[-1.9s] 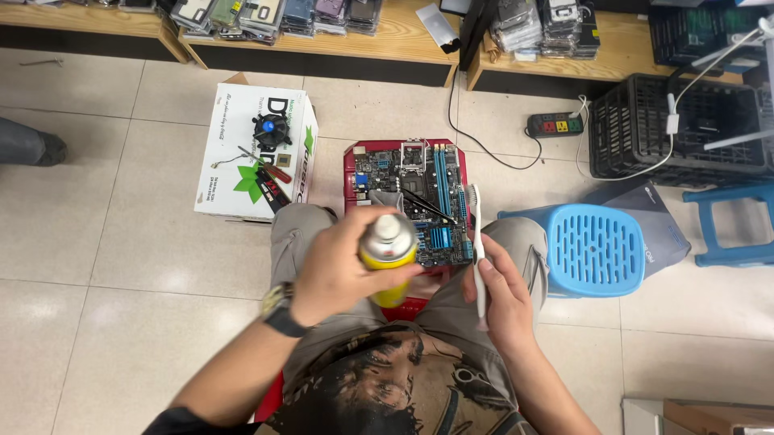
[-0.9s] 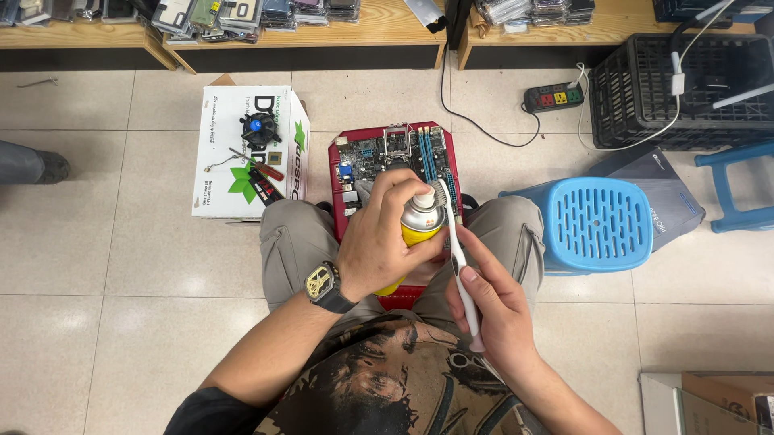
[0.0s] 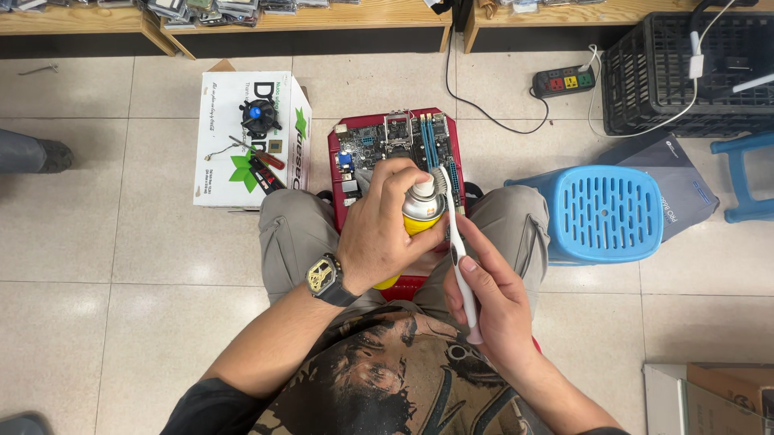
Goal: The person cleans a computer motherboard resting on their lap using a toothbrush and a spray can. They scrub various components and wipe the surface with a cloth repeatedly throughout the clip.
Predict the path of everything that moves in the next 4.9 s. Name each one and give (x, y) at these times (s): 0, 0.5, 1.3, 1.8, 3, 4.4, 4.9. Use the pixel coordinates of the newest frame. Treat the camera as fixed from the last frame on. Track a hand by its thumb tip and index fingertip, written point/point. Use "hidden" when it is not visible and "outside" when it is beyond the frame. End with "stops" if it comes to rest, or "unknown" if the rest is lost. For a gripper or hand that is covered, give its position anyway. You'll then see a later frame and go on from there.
yellow spray can: (415, 222) (362, 202) (211, 169) (218, 167) (210, 168) stops
white toothbrush: (460, 251) (468, 237) (447, 158) (432, 152) (428, 163) (423, 160) (420, 187)
left hand: (446, 221)/(421, 175) (391, 188)/(342, 137) (215, 160)/(176, 149) (224, 159)/(176, 148) (393, 127)/(391, 125) (368, 162)/(354, 139) (362, 164)/(353, 148)
right hand: (465, 262)/(459, 215) (475, 244)/(471, 202) (455, 171)/(451, 152) (438, 177)/(439, 153) (432, 182)/(433, 166) (419, 183)/(426, 166) (421, 213)/(425, 195)

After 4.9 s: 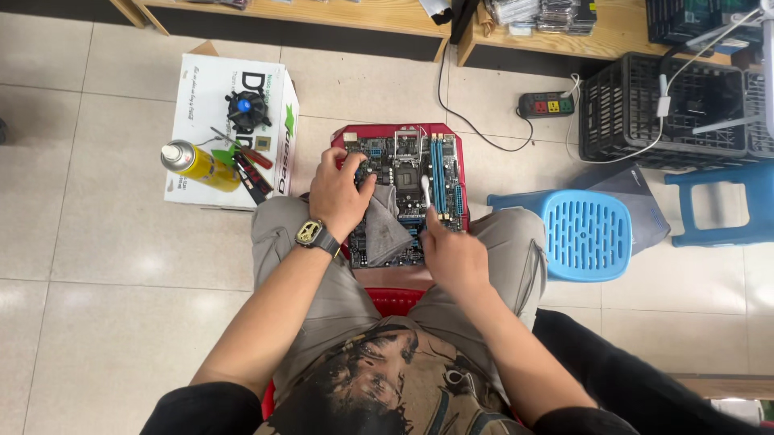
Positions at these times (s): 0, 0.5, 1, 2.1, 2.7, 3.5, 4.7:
white toothbrush: (429, 205) (433, 215) (443, 228) (432, 195) (454, 200) (432, 199) (426, 195)
right hand: (430, 232)/(433, 213) (434, 248)/(433, 222) (455, 261)/(447, 241) (465, 203)/(436, 192) (492, 211)/(463, 201) (465, 199)/(439, 196) (464, 199)/(430, 193)

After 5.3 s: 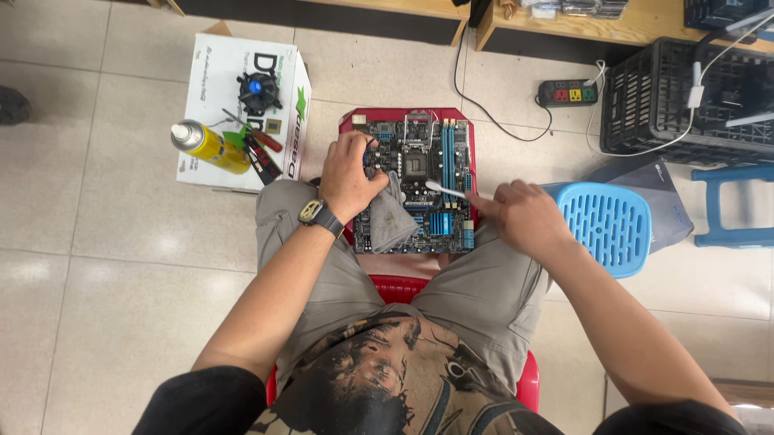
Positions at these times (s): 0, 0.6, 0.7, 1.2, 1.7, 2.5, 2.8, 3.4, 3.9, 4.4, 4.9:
white toothbrush: (462, 196) (435, 201) (443, 186) (437, 172) (437, 157) (442, 202) (431, 213) (428, 210) (451, 163) (415, 144) (416, 151)
left hand: (376, 172)/(374, 147) (376, 175)/(373, 150) (377, 176)/(373, 151) (376, 174)/(372, 150) (374, 175)/(372, 151) (375, 175)/(371, 151) (376, 175)/(371, 152) (376, 175)/(371, 150) (377, 171)/(371, 151) (361, 156)/(365, 160) (456, 222)/(477, 193)
right hand: (495, 210)/(477, 204) (433, 232)/(433, 207) (439, 215)/(442, 191) (432, 198)/(436, 176) (432, 187)/(438, 167) (441, 233)/(439, 206) (432, 243)/(430, 218) (426, 241)/(428, 216) (462, 193)/(459, 169) (428, 159)/(437, 135) (428, 222)/(438, 216)

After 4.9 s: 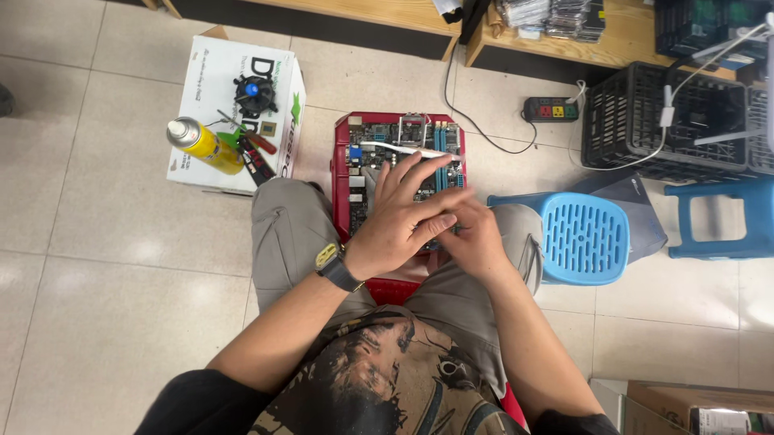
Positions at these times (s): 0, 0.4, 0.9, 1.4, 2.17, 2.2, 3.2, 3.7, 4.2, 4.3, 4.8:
gray cloth: (371, 181) (382, 195) (359, 207) hidden hidden hidden hidden hidden hidden hidden hidden
black tweezers: hidden (494, 193) (472, 199) (457, 203) (436, 198) (436, 198) (433, 195) stops
left hand: (453, 217)/(473, 189) (387, 224)/(387, 213) (362, 231)/(383, 213) (395, 253)/(387, 212) stops
right hand: (424, 219)/(433, 214) (479, 192)/(480, 190) (456, 198)/(461, 195) (439, 199)/(446, 198) (423, 192)/(430, 191) stops

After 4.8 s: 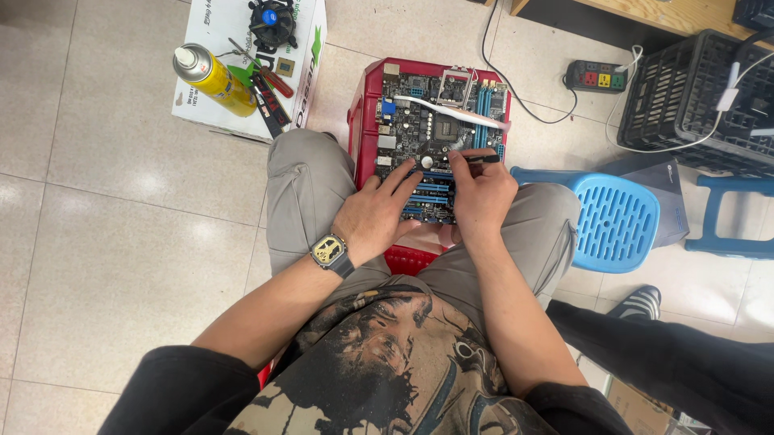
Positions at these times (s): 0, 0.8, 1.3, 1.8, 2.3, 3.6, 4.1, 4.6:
black tweezers: (467, 160) (477, 163) (460, 165) (468, 166) (484, 164) (499, 125) (510, 128) (419, 174)
silver coin battery: (427, 162) (427, 162) (427, 162) (429, 166) (428, 165) (445, 127) stops
right hand: (458, 153)/(459, 155) (461, 155)/(463, 157) (440, 161)/(451, 154) (449, 162)/(460, 156) (470, 160)/(470, 165) (480, 123)/(480, 127) (495, 122)/(492, 127) (406, 166)/(404, 142)

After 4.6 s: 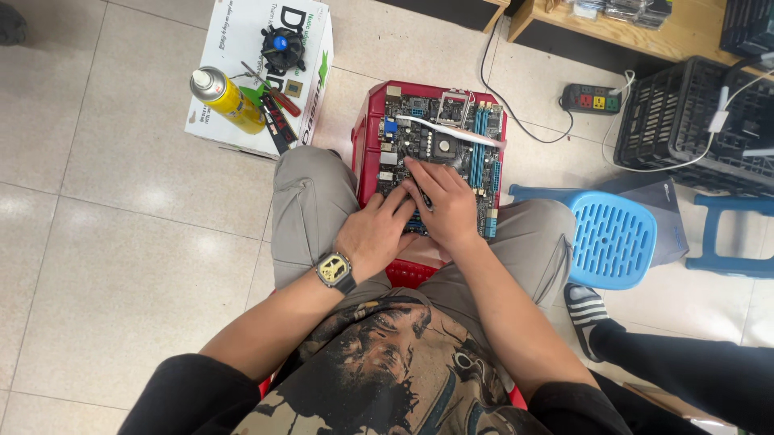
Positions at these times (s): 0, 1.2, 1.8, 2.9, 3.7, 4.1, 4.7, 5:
white toothbrush: (450, 130) (450, 130) (450, 130) (442, 126) (433, 209) (463, 152) (426, 154) (426, 154)
gray cloth: hidden (390, 214) (408, 222) (350, 273) (389, 250) (373, 268) (362, 217) (421, 255)
black tweezers: (420, 188) (402, 172) stops
left hand: (415, 236)/(412, 203) (395, 208)/(398, 188) (413, 212)/(409, 205) (346, 214)/(361, 233) (383, 201)/(389, 202) (393, 233)/(388, 221) (332, 199)/(364, 166) (261, 124)/(213, 98)
right hand: (408, 181)/(406, 159) (443, 139)/(450, 121) (417, 214)/(414, 187) (445, 128)/(453, 111) (449, 223)/(432, 209) (470, 167)/(464, 143) (360, 229)/(358, 185) (438, 215)/(420, 203)

